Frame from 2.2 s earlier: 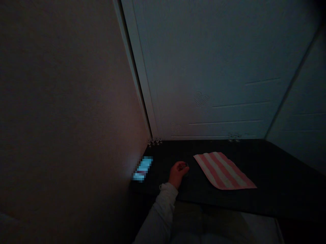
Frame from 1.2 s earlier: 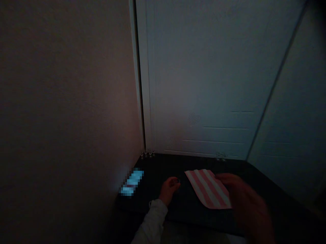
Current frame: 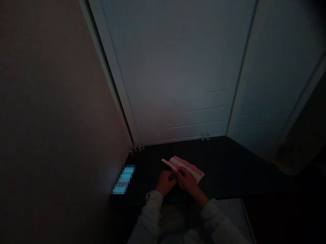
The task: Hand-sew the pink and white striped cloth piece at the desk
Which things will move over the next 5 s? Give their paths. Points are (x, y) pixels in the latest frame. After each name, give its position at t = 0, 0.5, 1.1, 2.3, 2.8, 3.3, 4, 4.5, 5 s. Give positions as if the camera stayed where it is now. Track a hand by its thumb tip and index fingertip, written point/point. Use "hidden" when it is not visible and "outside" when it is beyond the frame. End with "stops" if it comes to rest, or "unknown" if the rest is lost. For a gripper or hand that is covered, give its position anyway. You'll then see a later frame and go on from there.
left hand: (176, 180)/(177, 176) (174, 174)/(174, 172) (175, 176)/(175, 174) (172, 172)/(174, 173) (173, 173)/(176, 171) (173, 175)/(174, 169) (167, 172)/(169, 171) stops

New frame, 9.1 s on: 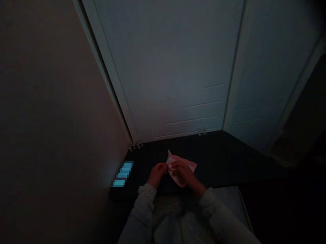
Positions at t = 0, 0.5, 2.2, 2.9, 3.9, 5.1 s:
pink and white striped cloth: (181, 167) (181, 169) (181, 170) (182, 170) (183, 170) (180, 173)
right hand: (176, 168)/(173, 168) (174, 167)/(173, 167) (174, 169)/(171, 166) (174, 169)/(175, 170) (175, 168)/(174, 168) (176, 166)/(173, 160)

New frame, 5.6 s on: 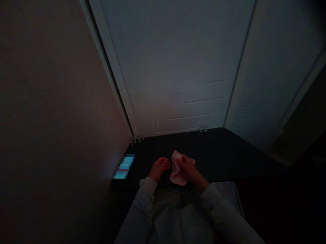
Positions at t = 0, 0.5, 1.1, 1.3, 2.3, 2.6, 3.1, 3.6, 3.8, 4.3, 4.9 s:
pink and white striped cloth: (181, 167) (182, 167) (182, 167) (182, 166) (185, 163) (186, 162) (186, 162) (185, 163) (185, 163) (184, 163) (181, 166)
right hand: (177, 159)/(176, 156) (175, 161)/(172, 162) (172, 165)/(169, 162) (171, 165)/(169, 162) (176, 160)/(174, 157) (175, 160)/(175, 161) (175, 161)/(175, 160) (175, 161)/(173, 154) (177, 158)/(173, 156) (176, 159)/(174, 159) (177, 159)/(172, 160)

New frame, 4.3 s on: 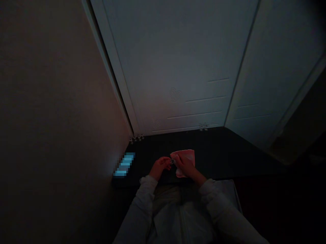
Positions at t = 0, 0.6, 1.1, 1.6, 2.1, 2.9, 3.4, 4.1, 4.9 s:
pink and white striped cloth: (184, 161) (181, 165) (181, 169) (199, 160) (189, 163) stops
left hand: (170, 161)/(171, 160) (168, 160)/(170, 159) (166, 158)/(167, 158) (163, 157)/(165, 157) (164, 158)/(165, 157) (165, 158)/(166, 157) (165, 158)/(165, 158) (168, 161)/(165, 154) (171, 165)/(169, 158)
right hand: (177, 157)/(174, 158) (177, 157)/(173, 159) (177, 160)/(172, 158) (205, 149)/(202, 146) (175, 160)/(171, 156) (177, 162)/(174, 162) (176, 163)/(172, 159) (174, 167)/(170, 162) (174, 167)/(171, 164)

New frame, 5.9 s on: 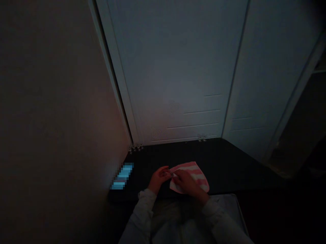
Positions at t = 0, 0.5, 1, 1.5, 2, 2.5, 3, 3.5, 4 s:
pink and white striped cloth: (190, 177) (190, 177) (190, 177) (190, 177) (190, 177) (188, 178) (187, 179) (187, 182) (185, 183)

